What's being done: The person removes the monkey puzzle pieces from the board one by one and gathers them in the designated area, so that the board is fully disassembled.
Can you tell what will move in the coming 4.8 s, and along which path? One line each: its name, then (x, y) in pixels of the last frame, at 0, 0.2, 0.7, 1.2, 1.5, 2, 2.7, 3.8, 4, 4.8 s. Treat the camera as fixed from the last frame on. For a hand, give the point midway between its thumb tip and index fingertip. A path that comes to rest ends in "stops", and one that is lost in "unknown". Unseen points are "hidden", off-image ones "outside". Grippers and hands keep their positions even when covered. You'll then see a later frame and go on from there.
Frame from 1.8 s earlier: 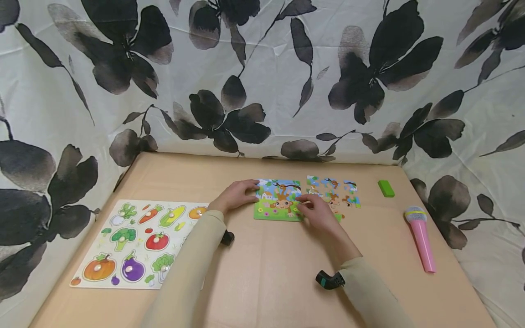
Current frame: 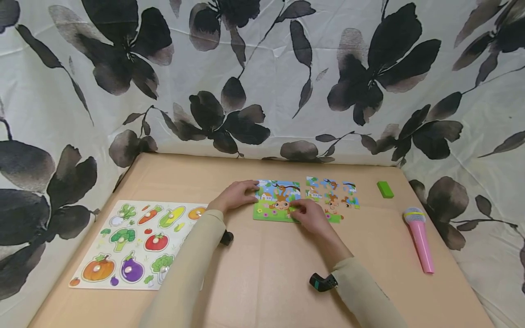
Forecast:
green flowered jigsaw corner piece: (293, 210) (293, 211) (293, 210) (293, 209) (294, 209) (310, 209) (357, 221) (354, 218) (354, 218) hidden
right hand: (288, 210) (287, 212) (286, 212) (287, 212) (286, 212) (305, 209) (357, 220) (353, 219) (352, 220) unknown

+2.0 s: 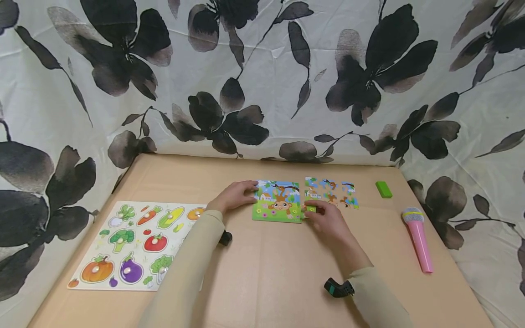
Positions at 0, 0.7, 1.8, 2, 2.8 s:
green flowered jigsaw corner piece: (309, 210) (356, 221) (353, 218) (353, 218) hidden
right hand: (304, 209) (356, 220) (352, 219) (351, 220) unknown

